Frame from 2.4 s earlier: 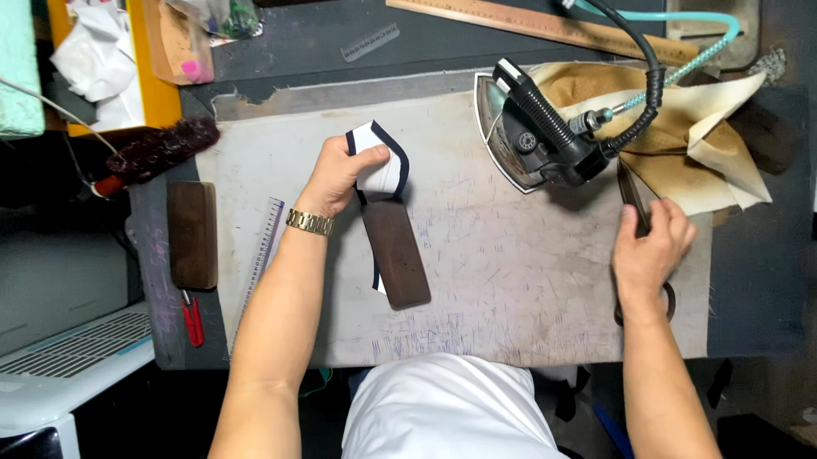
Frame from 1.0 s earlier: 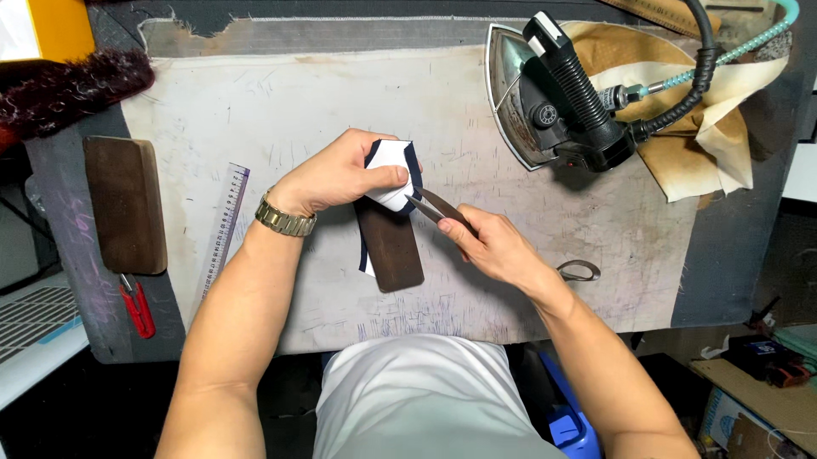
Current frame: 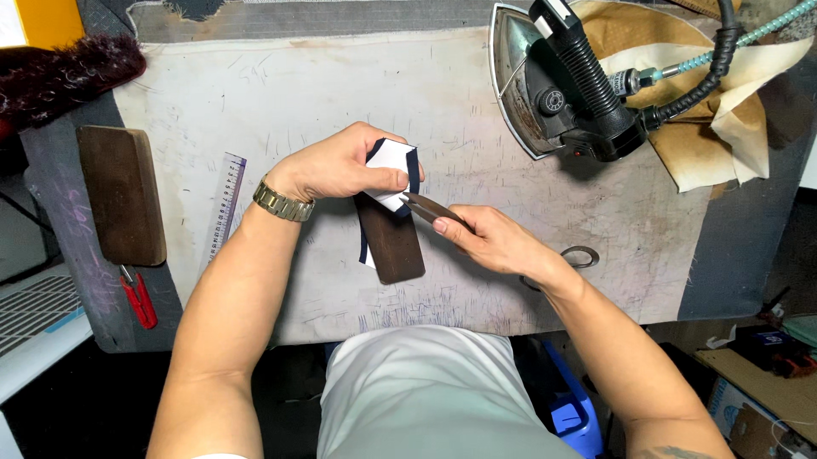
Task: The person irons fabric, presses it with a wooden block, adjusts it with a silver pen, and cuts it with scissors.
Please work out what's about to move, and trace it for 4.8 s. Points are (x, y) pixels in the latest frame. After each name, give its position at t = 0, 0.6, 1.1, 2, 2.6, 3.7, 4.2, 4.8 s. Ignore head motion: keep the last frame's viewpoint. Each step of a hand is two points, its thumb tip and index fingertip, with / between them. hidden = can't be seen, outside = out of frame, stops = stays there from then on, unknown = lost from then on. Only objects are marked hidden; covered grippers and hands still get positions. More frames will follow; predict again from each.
large dark tailor's scissors: (495, 238) (487, 249) (512, 234) (502, 237) (500, 241) (494, 247) (521, 255) (570, 268)
white collar fabric with navy edging: (392, 177) (392, 180) (390, 154) (398, 164) (399, 163) (400, 171) (397, 156) (367, 120)
left hand: (412, 186)/(411, 184) (415, 191)/(417, 188) (411, 150)/(401, 152) (423, 179)/(414, 173) (421, 175)/(413, 171) (423, 184)/(422, 178) (421, 156)/(414, 156) (369, 102)/(362, 90)
right hand: (438, 218)/(460, 243) (423, 225)/(445, 248) (479, 204)/(468, 211) (437, 212)/(459, 235) (437, 210)/(458, 233) (435, 215)/(454, 241) (477, 212)/(483, 247) (532, 232)/(536, 237)

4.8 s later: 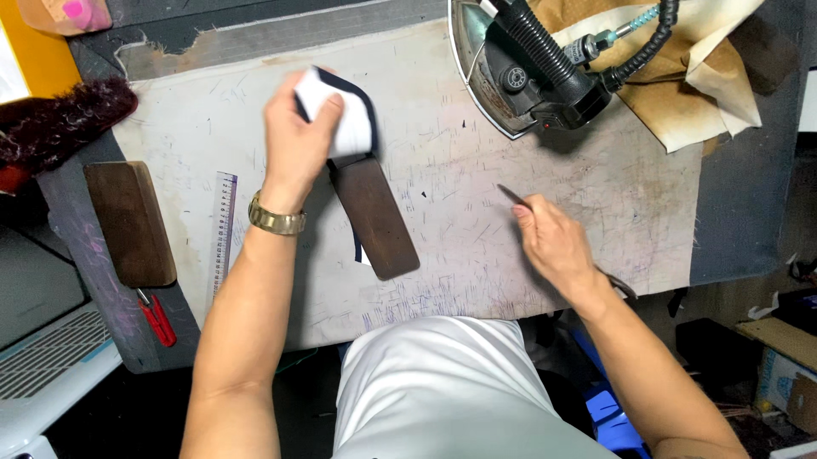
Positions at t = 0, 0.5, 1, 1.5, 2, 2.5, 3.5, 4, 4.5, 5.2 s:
large dark tailor's scissors: (562, 242) (646, 228) (644, 221) stops
white collar fabric with navy edging: (345, 125) (330, 127) (330, 127) (330, 127) (330, 127) (334, 122) (325, 128) (302, 124) (307, 137) (319, 152)
red thread snips: (156, 317) (156, 317) (156, 317) (156, 317) (156, 317) (156, 317) (154, 311) (156, 320) (202, 200) (245, 177)
left hand: (336, 105)/(327, 94) (501, 258)/(498, 246) (481, 276)/(491, 266) (371, 269)/(378, 259) (345, 238)/(351, 227) (174, 297)/(169, 291) (165, 316)/(142, 321) (166, 318)/(154, 329) (203, 214)/(203, 192) (261, 178)/(247, 151)
right hand: (518, 211)/(525, 217) (604, 194)/(624, 183) (513, 191)/(514, 183) (527, 102)/(528, 97) (389, 120)/(395, 91) (316, 47)/(354, 7) (284, 89)/(315, 52) (286, 109)/(281, 78) (291, 118)/(290, 107) (308, 141)/(304, 128)

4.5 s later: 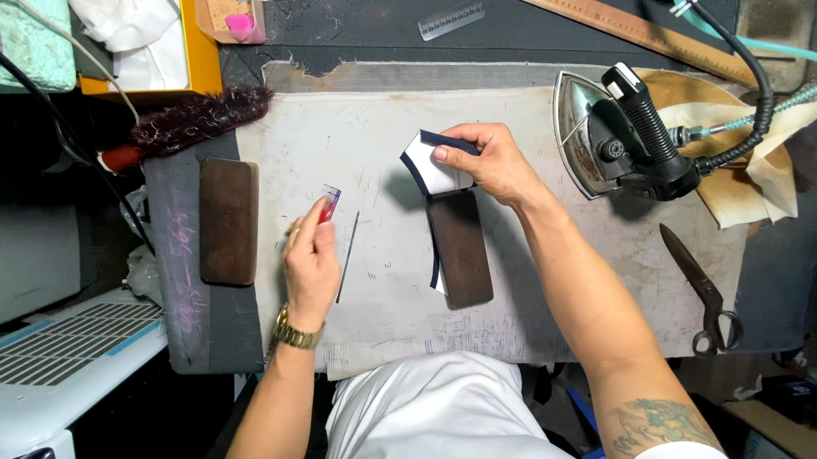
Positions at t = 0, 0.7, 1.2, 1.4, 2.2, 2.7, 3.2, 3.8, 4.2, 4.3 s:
white collar fabric with navy edging: (440, 170) (446, 183) (446, 184) (445, 186) (446, 187) (447, 189) (448, 188) (449, 190) (466, 190) (476, 195)
red thread snips: (328, 210) (388, 196) (387, 197) (383, 196) (386, 203) (389, 206) (386, 202) (390, 205) (366, 209) (352, 219)
left hand: (327, 223)/(326, 202) (401, 199)/(394, 174) (400, 200)/(396, 177) (395, 197)/(391, 174) (399, 205)/(392, 179) (401, 207)/(397, 184) (399, 204)/(392, 179) (402, 206)/(398, 182) (371, 214)/(365, 194) (373, 220)/(371, 206)
right hand: (433, 151)/(432, 141) (442, 173)/(440, 161) (442, 174)/(441, 163) (443, 175)/(442, 164) (446, 175)/(444, 164) (445, 178)/(443, 167) (445, 178)/(443, 167) (446, 180)/(444, 168) (476, 183)/(482, 166) (490, 189)/(498, 173)

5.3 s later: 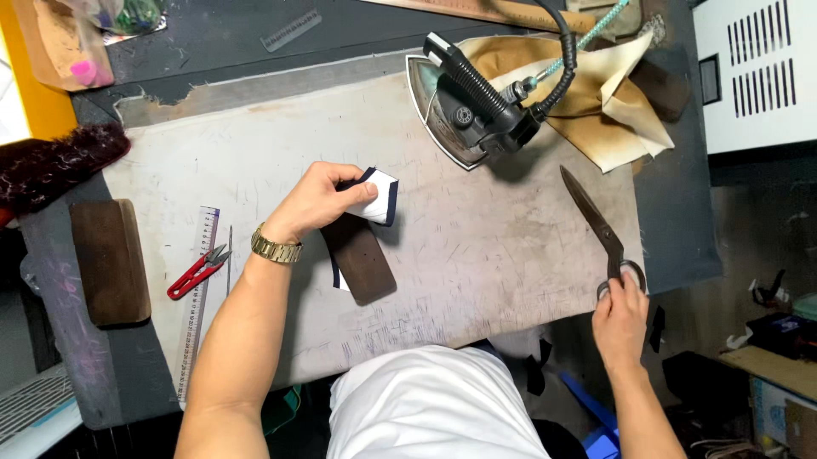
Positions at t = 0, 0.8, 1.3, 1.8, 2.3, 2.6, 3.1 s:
large dark tailor's scissors: (609, 238) (455, 256) (445, 255) (443, 254) (444, 250) (449, 254) (451, 251)
white collar fabric with navy edging: (373, 201) (375, 214) (376, 222) (378, 222) (373, 213) (373, 209) (379, 200)
left hand: (376, 192)/(373, 198) (377, 206)/(375, 213) (381, 208)/(376, 218) (384, 207)/(381, 216) (380, 194)/(383, 202) (380, 191)/(382, 199) (385, 182)/(393, 186)
right hand: (611, 294)/(612, 279) (475, 302)/(477, 314) (467, 304)/(456, 286) (466, 306)/(456, 284) (469, 298)/(462, 304) (472, 305)/(462, 298) (469, 307)/(461, 289)

